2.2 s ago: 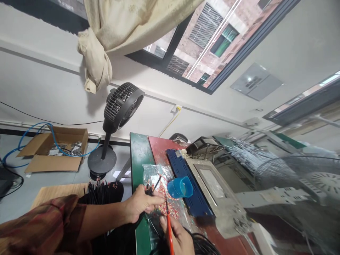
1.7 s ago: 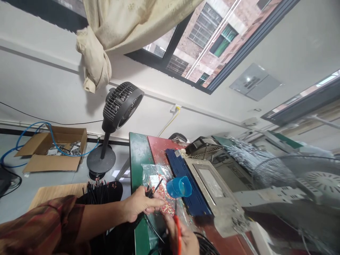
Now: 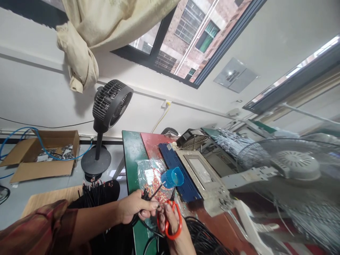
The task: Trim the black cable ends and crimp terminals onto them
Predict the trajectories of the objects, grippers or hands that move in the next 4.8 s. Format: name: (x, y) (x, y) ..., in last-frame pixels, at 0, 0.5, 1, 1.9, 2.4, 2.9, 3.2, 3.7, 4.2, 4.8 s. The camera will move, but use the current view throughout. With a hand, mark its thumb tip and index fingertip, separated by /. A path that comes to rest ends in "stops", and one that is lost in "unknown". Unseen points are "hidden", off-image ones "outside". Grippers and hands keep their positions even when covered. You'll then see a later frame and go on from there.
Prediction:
red-handled scissors: (172, 214) (171, 215) (170, 214) (173, 217) (187, 202) (200, 189) (191, 187) (192, 186) (237, 177) (227, 180)
bunch of black cables: (142, 203) (143, 205) (143, 205) (140, 200) (141, 200) (138, 198) (139, 196) (144, 191) (146, 192) (147, 193)
black cable: (154, 227) (154, 229) (153, 229) (157, 215) (154, 204) (189, 203) (180, 204) (183, 203) (228, 201) (219, 202)
black cable: (157, 191) (157, 197) (156, 197) (149, 184) (148, 185) (148, 185) (151, 184) (156, 181) (161, 185) (163, 188)
left hand: (160, 205)/(154, 208) (159, 212)/(153, 212) (159, 211)/(153, 213) (157, 198)/(152, 196) (155, 193)/(154, 198) (151, 195)/(147, 199) (150, 193)/(148, 203) (153, 186)/(150, 195) (156, 186)/(154, 193) (157, 188)/(155, 194)
right hand: (165, 204)/(161, 215) (164, 206)/(161, 213) (162, 205)/(161, 211) (162, 205)/(163, 205) unknown

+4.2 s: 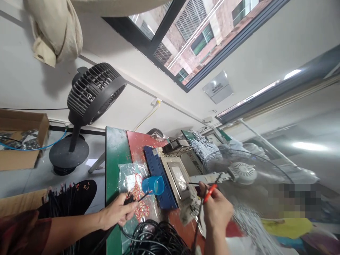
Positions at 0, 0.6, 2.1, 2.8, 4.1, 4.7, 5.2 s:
red-handled scissors: (211, 190) (201, 190) (199, 188) (204, 194) (170, 199) (209, 254) (183, 247)
bunch of black cables: (126, 205) (127, 205) (127, 204) (127, 205) (124, 205) (123, 204) (121, 228)
black cable: (200, 211) (191, 209) (189, 207) (193, 209) (159, 210) (197, 230) hidden
black cable: (142, 198) (144, 200) (144, 201) (144, 201) (141, 198) (141, 194) (142, 224)
left hand: (139, 201)/(134, 204) (139, 202)/(134, 204) (141, 203)/(134, 206) (139, 204)/(134, 205) (140, 202)/(133, 204) (138, 200)/(131, 207) (137, 229)/(133, 237)
right hand: (201, 182)/(201, 188) (194, 184)/(195, 188) (193, 183)/(194, 187) (199, 185)/(196, 195) (165, 192)/(164, 199) (177, 199)/(178, 202) unknown

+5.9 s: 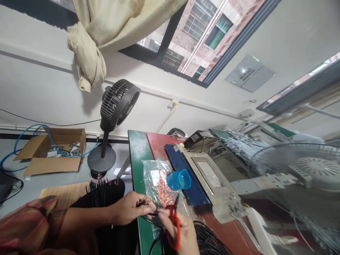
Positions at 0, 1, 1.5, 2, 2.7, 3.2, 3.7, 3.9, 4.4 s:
red-handled scissors: (174, 221) (183, 215) hidden hidden (174, 218) (172, 221) (172, 224) (172, 223) (172, 221)
bunch of black cables: (140, 205) (142, 192) (144, 190) (146, 192) (146, 200) stops
black cable: (155, 213) (148, 204) (156, 194) (156, 198) (160, 209) (160, 210) (162, 213) (161, 212) (161, 210)
left hand: (155, 211)/(156, 216) (160, 191)/(155, 194) (162, 192)/(159, 193) (164, 196)/(161, 196) (165, 207)/(161, 209) (164, 208)/(160, 213) (165, 210)/(158, 217) (164, 209)/(157, 216) (165, 208)/(158, 214)
right hand: (158, 215)/(157, 214) (173, 208)/(167, 207) unknown

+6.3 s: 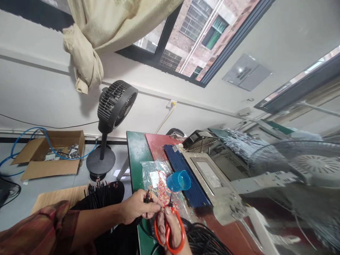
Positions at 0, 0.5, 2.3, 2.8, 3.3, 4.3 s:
red-handled scissors: (170, 223) (168, 223) hidden (196, 191) (212, 191) (231, 183)
bunch of black cables: (145, 202) (145, 201) (139, 202) (143, 197) (150, 198) (153, 196)
black cable: (159, 210) (158, 208) hidden (184, 205) (200, 206) (221, 204)
left hand: (162, 207)/(159, 210) (162, 204)/(158, 209) (153, 194)/(152, 198) (151, 190)/(151, 196) (160, 194)/(157, 202) (166, 195)/(158, 200)

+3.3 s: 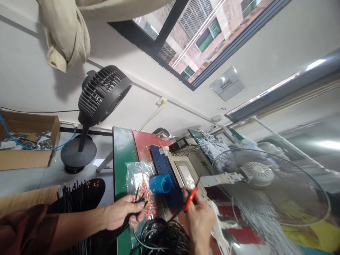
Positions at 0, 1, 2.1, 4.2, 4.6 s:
red-handled scissors: (191, 197) (205, 188) (204, 188) (183, 202) (177, 202)
black cable: (179, 210) (195, 206) (194, 205) (169, 211) (164, 210)
right hand: (186, 189)/(185, 192) (200, 183)/(200, 185) (200, 183)/(200, 185) (177, 192)/(176, 193) (173, 193)/(172, 197)

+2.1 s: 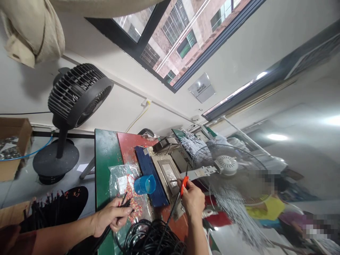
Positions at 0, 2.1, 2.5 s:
red-handled scissors: (184, 184) (165, 201) (160, 202)
black cable: (176, 202) (153, 212) (148, 212)
right hand: (180, 181)/(181, 182) (159, 192)/(159, 192) (156, 194)/(156, 197)

